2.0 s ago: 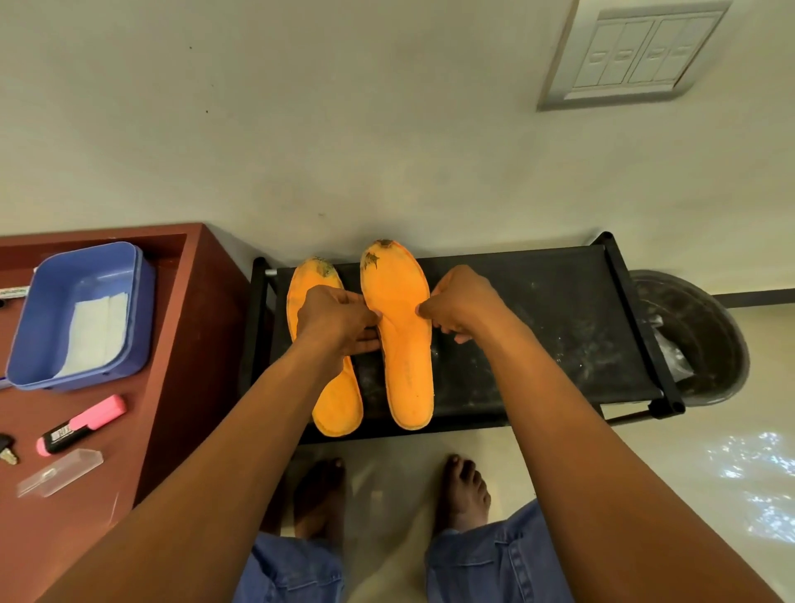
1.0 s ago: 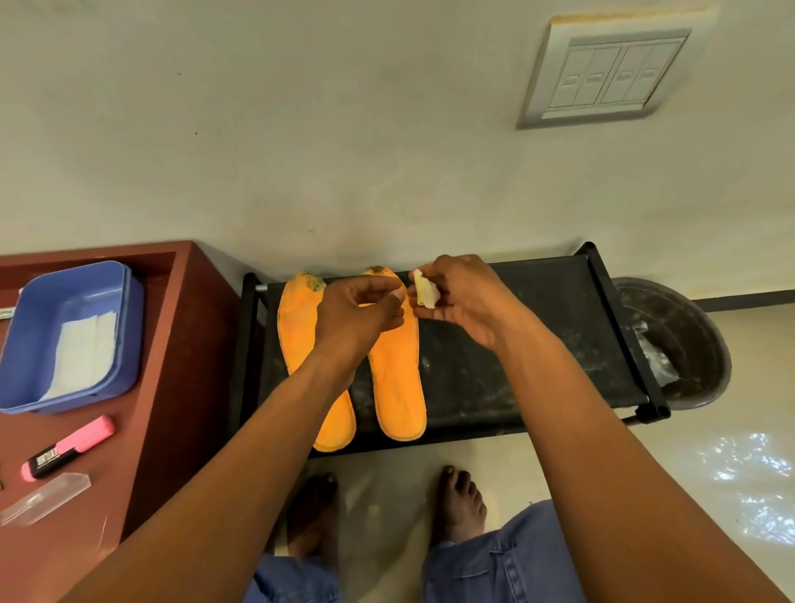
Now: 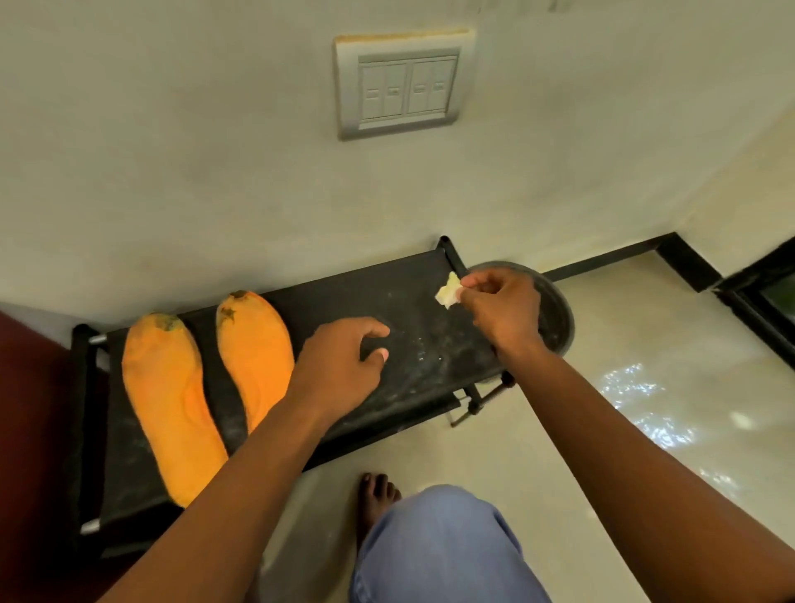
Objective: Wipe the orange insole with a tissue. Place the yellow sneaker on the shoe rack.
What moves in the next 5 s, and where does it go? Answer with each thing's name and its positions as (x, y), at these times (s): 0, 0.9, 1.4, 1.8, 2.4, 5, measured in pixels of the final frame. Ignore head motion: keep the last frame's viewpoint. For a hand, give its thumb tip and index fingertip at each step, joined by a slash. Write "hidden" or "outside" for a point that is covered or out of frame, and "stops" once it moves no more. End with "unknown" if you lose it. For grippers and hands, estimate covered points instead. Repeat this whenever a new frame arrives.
orange insole: (258, 363) (258, 363) (245, 383) (249, 382) (262, 415) hidden
orange insole: (171, 404) (171, 404) (169, 412) (175, 407) (188, 428) hidden
left hand: (385, 347)/(388, 325) (337, 351)/(341, 335) (225, 399)/(173, 379) (224, 396)/(140, 363) (215, 405)/(125, 393) unknown
right hand: (461, 290)/(463, 285) (378, 284)/(374, 279) (225, 398)/(264, 368) (228, 397)/(268, 346) (227, 412)/(282, 359) unknown

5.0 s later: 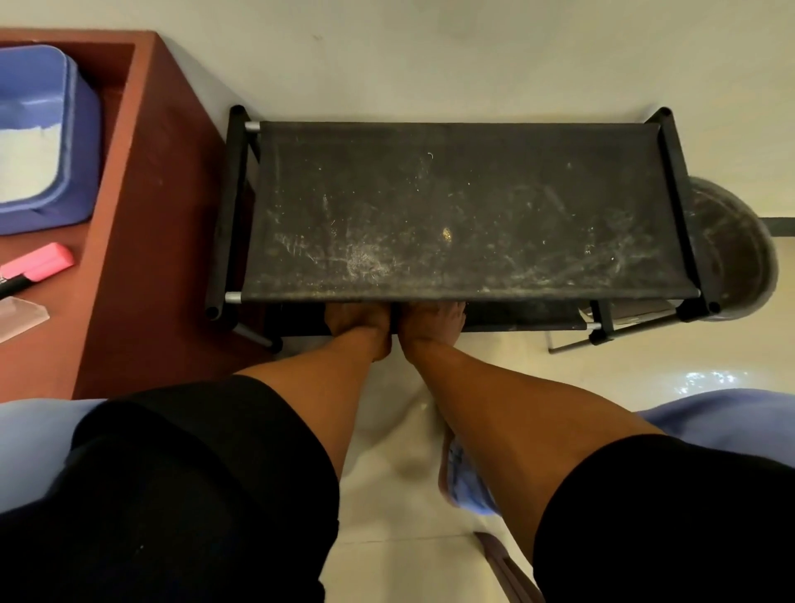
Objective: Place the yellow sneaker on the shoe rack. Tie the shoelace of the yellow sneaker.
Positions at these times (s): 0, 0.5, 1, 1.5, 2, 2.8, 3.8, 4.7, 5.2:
orange insole: hidden (423, 304) (423, 334) stops
orange insole: hidden (369, 307) (367, 333) stops
yellow sneaker: hidden hidden hidden outside outside (21, 548) outside hidden hidden

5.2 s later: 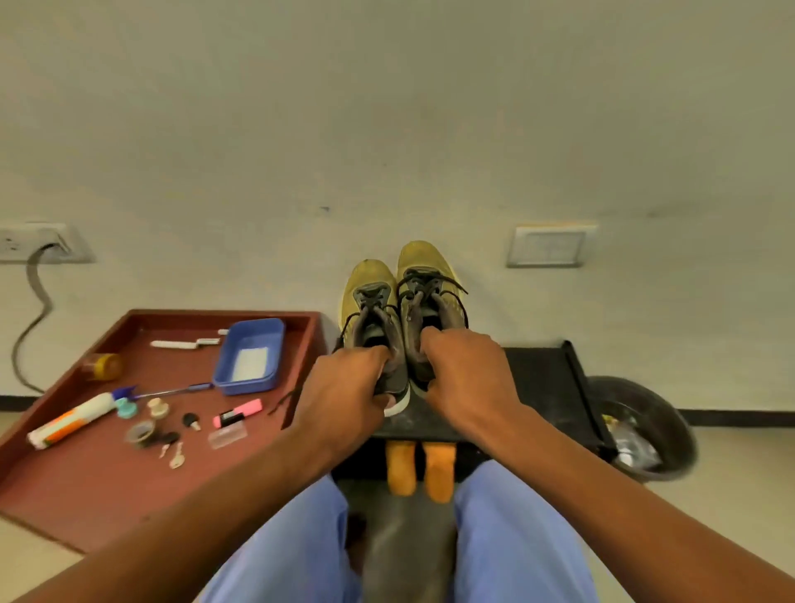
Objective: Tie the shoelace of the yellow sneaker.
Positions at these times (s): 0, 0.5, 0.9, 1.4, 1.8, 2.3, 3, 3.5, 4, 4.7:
yellow sneaker: (374, 332) (431, 381) (424, 377) (415, 371) (419, 386) stops
yellow sneaker: (430, 311) (479, 373) (470, 376) (469, 377) (469, 392) stops
black shoelace: (427, 283) (427, 283) (427, 283) (427, 283) (474, 334) (473, 320) (474, 321) (468, 324) stops
left hand: (393, 394)/(391, 370) (441, 440)/(440, 423) (430, 431)/(434, 419) (457, 405)/(436, 400) (455, 365)/(462, 356) (455, 371)/(455, 369) (466, 362)/(467, 358) (456, 362)/(470, 359) (461, 366)/(464, 364) (459, 366)/(464, 367)
right hand: (432, 365)/(431, 355) (477, 410)/(475, 402) (470, 413)/(466, 409) (453, 393)/(480, 398) (490, 371)/(491, 377) (475, 369)/(483, 370) (480, 363)/(488, 356) (480, 373)/(472, 368) stops

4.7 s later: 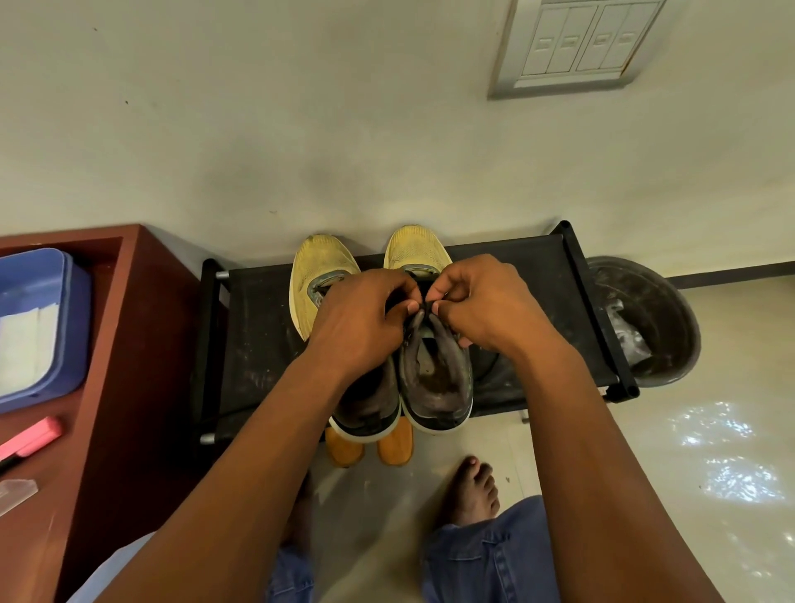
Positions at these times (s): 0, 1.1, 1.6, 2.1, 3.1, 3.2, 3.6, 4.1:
left hand: (411, 303)/(419, 304) (411, 303)/(419, 299) (405, 320)/(409, 314) (399, 314)/(391, 319) (403, 308)/(393, 315) (404, 308)/(395, 315) (407, 310)/(409, 310) (408, 314)/(412, 312)
right hand: (438, 304)/(429, 303) (446, 296)/(438, 297) (429, 325)/(440, 308) (428, 325)/(443, 310) (445, 322)/(441, 316) (444, 322)/(443, 317) (451, 312)/(452, 314) (455, 299)/(457, 303)

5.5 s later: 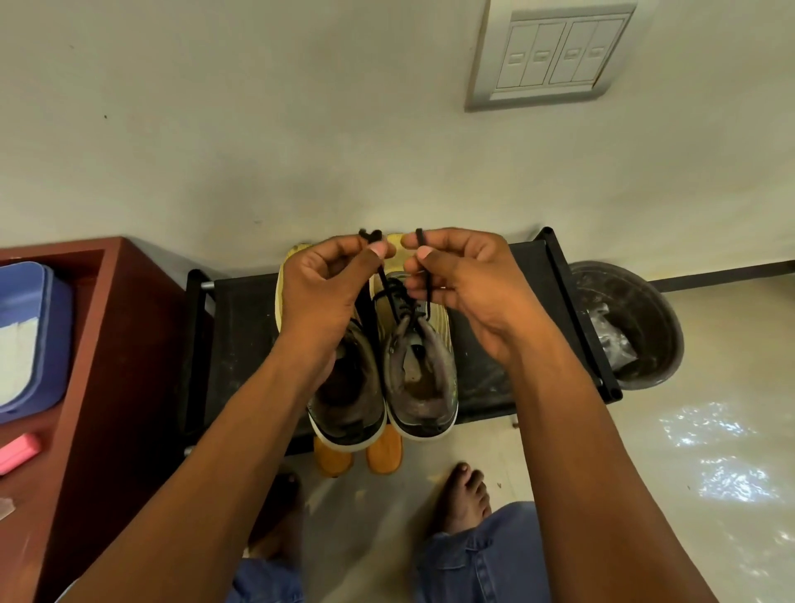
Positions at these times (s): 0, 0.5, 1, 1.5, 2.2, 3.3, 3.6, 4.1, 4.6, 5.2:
black shoelace: (404, 280) (380, 252) (418, 272) (417, 278) (410, 291) (403, 301) (398, 301) (412, 289) (411, 296) (412, 299)
left hand: (377, 251)/(379, 243) (374, 244)/(378, 207) (402, 280)/(410, 259) (412, 298)/(418, 256) (412, 297)/(410, 289) (391, 288)/(396, 278) (388, 288)/(392, 276) (382, 290)/(378, 285) (386, 287)/(384, 284) (383, 290)/(389, 292)
right hand: (422, 254)/(408, 245) (387, 294)/(373, 291) (426, 252)/(415, 262) (423, 252)/(420, 255) (422, 273)/(428, 263) (424, 314)/(395, 298) (396, 306)/(399, 294) (541, 199)/(496, 223) (444, 269)/(452, 239) (442, 299)/(439, 302)

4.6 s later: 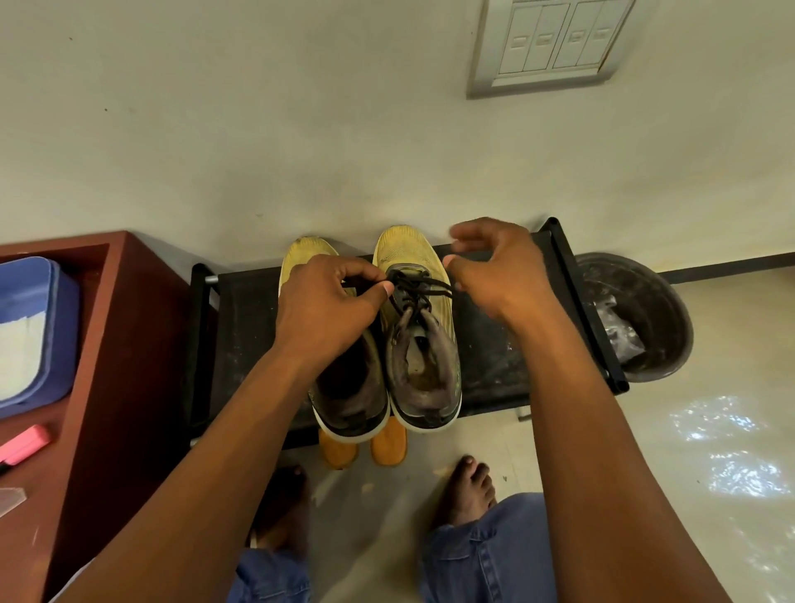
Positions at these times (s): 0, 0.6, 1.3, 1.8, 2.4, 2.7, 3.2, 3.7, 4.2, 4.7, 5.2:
black shoelace: (412, 287) (414, 290) (418, 302) (416, 301) (416, 301) (418, 299) (420, 277) (423, 273) (410, 273) stops
left hand: (388, 278)/(386, 275) (385, 281)/(390, 283) (388, 296)/(396, 286) (398, 304)/(405, 294) (396, 307)/(400, 301) (396, 281)/(380, 314) (395, 257)/(398, 253) (415, 283)/(408, 246) (399, 276)/(392, 246) stops
right hand: (446, 259)/(454, 229) (444, 290)/(441, 293) (466, 310)/(458, 303) (437, 327)/(442, 323) (449, 318)/(451, 320) (440, 290)/(446, 307) (430, 245)/(424, 254) (425, 265)/(424, 250) (418, 278)/(419, 243) (411, 282)/(418, 238) (412, 281)/(424, 273)

